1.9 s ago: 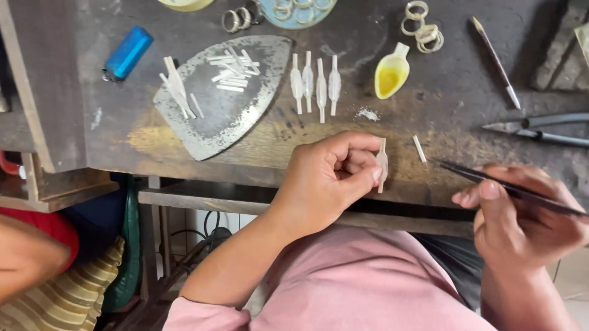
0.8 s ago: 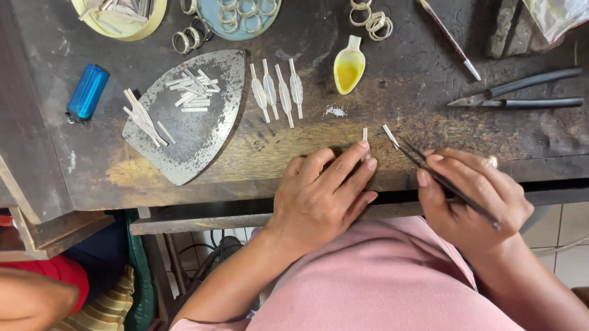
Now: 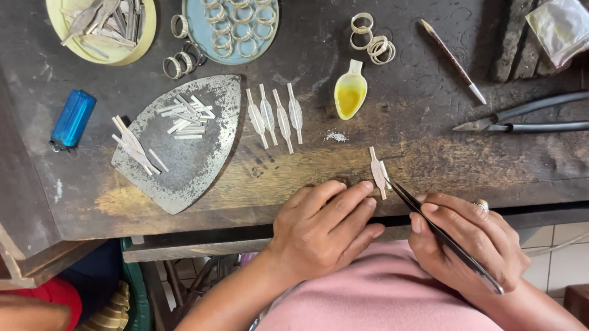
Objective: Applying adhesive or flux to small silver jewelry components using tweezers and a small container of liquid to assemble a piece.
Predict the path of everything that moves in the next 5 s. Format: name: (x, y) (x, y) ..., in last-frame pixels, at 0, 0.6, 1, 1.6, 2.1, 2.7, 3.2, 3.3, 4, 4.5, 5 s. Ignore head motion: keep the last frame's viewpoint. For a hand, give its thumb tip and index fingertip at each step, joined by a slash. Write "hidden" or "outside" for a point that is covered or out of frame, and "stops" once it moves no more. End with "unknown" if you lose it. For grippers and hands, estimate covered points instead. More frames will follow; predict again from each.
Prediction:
black metal tweezers: (445, 236) (426, 237) (469, 226) (472, 197) (469, 196) (468, 197) (468, 198) (469, 198) (472, 197) (489, 182) (490, 181)
left hand: (385, 225)/(371, 201) (376, 218)/(359, 204) (379, 217)/(362, 202) (385, 244)/(380, 220) (379, 242)/(382, 220) (383, 242)/(380, 218) (385, 243)/(379, 218) (386, 244)/(379, 219) (387, 245)/(381, 220) (392, 242)/(382, 215) (392, 244)/(382, 216)
right hand: (418, 214)/(431, 209) (401, 217)/(412, 212) (435, 203)/(441, 196) (436, 182)/(437, 178) (433, 178)/(432, 177) (433, 180)/(430, 181) (434, 180)/(431, 179) (433, 180)/(432, 180) (437, 186)/(440, 179) (458, 170)/(462, 161) (457, 165)/(463, 161)

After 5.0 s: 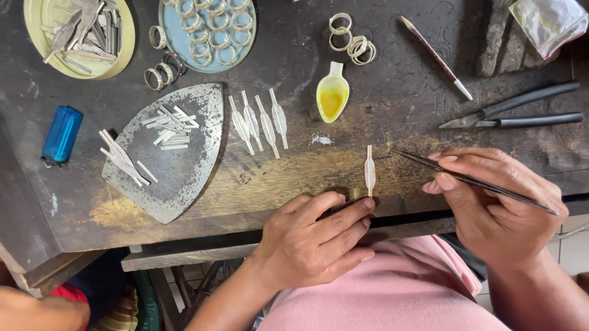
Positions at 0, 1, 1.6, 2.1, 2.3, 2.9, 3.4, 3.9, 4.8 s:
leaf-shaped flat silver ring blank: (370, 172) (367, 174) (358, 177) (362, 182) (362, 182) (370, 182) (384, 185) (387, 195) (335, 232)
black metal tweezers: (475, 181) (455, 178) (406, 164) (457, 166) (503, 150) (439, 147) (445, 150) stops
left hand: (376, 249)/(366, 221) (371, 253)/(361, 228) (356, 254)/(347, 228) (360, 261)/(346, 235) (361, 258)/(346, 231) (371, 256)/(365, 228) (377, 235)/(373, 219) (370, 215)/(359, 225) (304, 252)/(301, 244)
right hand: (439, 167)/(445, 163) (420, 163)/(421, 164) (367, 157)/(367, 152) (417, 168)/(418, 156) (472, 159)/(459, 134) (416, 179)/(410, 165) (397, 210)/(386, 187) (394, 227)/(396, 219) (399, 209)/(402, 214)

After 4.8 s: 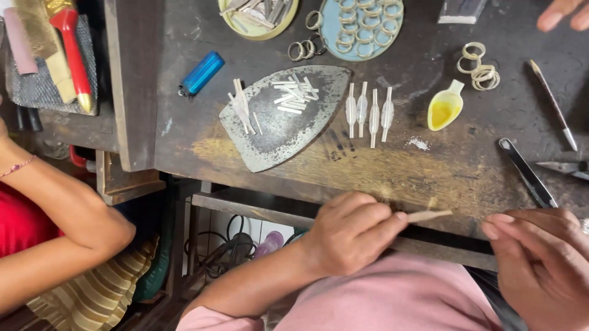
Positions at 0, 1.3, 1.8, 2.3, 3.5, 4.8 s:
leaf-shaped flat silver ring blank: (427, 216) (286, 133) stops
thin brown paintbrush: (554, 105) (563, 107) (535, 178) (544, 229) (525, 230) (564, 220)
small spoon-shaped flux dish: (445, 108) (445, 108) (445, 108) (459, 113) (472, 167) (472, 167)
silver ring: (474, 51) (474, 51) (474, 51) (474, 51) (478, 52) (420, 171)
left hand: (401, 220)/(397, 214) (262, 166)/(274, 196) (441, 164)/(422, 140) (471, 130)/(471, 102) (479, 36)/(461, 56) (423, 160)/(430, 156)
right hand: (489, 218)/(496, 221) (588, 112)/(581, 104) (582, 182)/(560, 156) (568, 198)/(564, 184) (543, 225)/(513, 215) (581, 232)/(576, 189)

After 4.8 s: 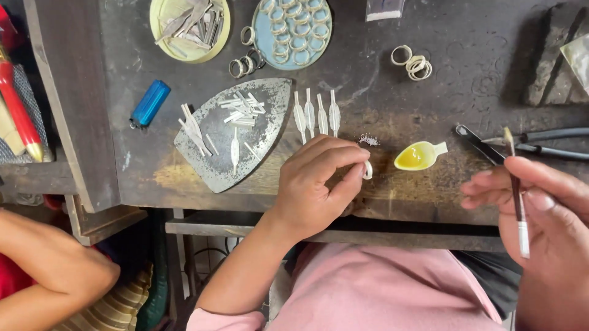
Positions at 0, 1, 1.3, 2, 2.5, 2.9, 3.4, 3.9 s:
thin brown paintbrush: (517, 193) (490, 164) (485, 163) (488, 169) (485, 168) (483, 182) (460, 184) (458, 182)
silver ring: (367, 170) (388, 181) (388, 179) (388, 179) (387, 179) (386, 184) stops
left hand: (362, 161)/(366, 157) (383, 176)/(391, 168) (382, 173)/(389, 167) (384, 174)/(389, 167) (382, 175)/(387, 168) (382, 176)/(392, 172) stops
right hand: (527, 206)/(517, 165) (488, 161)/(488, 159) (483, 160)/(483, 157) (486, 166)/(485, 162) (482, 167)/(486, 163) (490, 182)/(480, 175) (465, 187)/(460, 188) (462, 186)/(457, 178)

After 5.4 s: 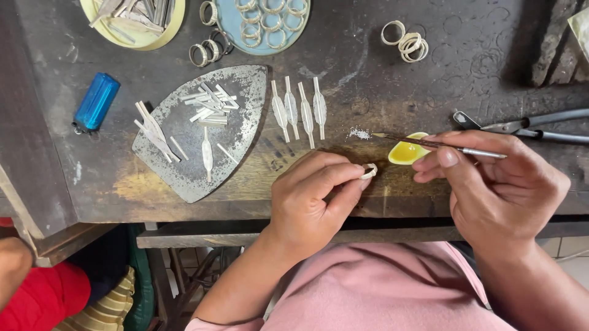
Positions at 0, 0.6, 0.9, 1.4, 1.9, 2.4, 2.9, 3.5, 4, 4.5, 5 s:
thin brown paintbrush: (440, 145) (430, 142) (429, 143) (462, 170) (448, 176) (446, 178) (445, 179) (462, 178) (458, 174) stops
silver ring: (368, 171) (365, 169) (366, 170) (370, 177) (371, 189) (370, 191) (370, 192) (375, 183) stops
left hand: (364, 174)/(361, 171) (361, 173)/(357, 170) (362, 173)/(358, 171) (364, 176)/(363, 172) (363, 178)/(373, 176) (365, 181)/(373, 178) (365, 182)/(372, 179) (373, 186)/(370, 187) stops
right hand: (442, 146)/(446, 138) (434, 145)/(441, 139) (432, 145)/(437, 139) (481, 171)/(475, 167) (461, 180)/(456, 169) (457, 185)/(452, 167) (459, 189)/(459, 174) (484, 177)/(472, 172) (475, 178)/(468, 168) stops

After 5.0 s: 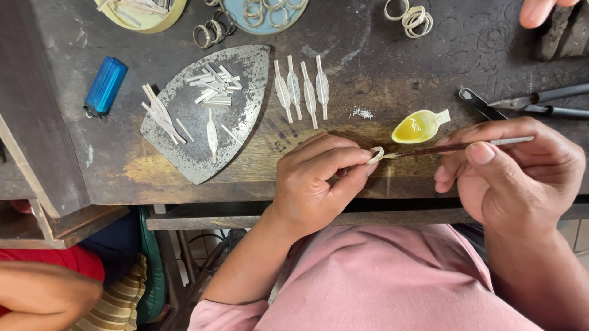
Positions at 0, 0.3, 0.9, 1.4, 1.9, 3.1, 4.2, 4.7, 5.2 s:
thin brown paintbrush: (458, 147) (459, 148) (456, 150) (453, 152) (453, 152) (455, 152) (461, 148) (441, 119) (439, 117)
silver ring: (375, 154) (375, 154) (375, 154) (372, 154) (371, 154) (374, 153) (373, 152) (362, 142) (361, 141)
left hand: (372, 158)/(369, 158) (372, 158)/(368, 158) (373, 158)/(368, 160) (378, 163)/(367, 165) (378, 163)/(367, 165) (376, 162)/(368, 161) (374, 160)/(366, 159) (367, 149)/(358, 152) (365, 147)/(357, 149)
right hand: (475, 149)/(469, 142) (475, 150)/(470, 144) (472, 151)/(468, 144) (469, 154)/(464, 145) (470, 156)/(465, 145) (473, 155)/(468, 147) (483, 148)/(478, 144) (446, 118)/(446, 114) (446, 116)/(445, 112)

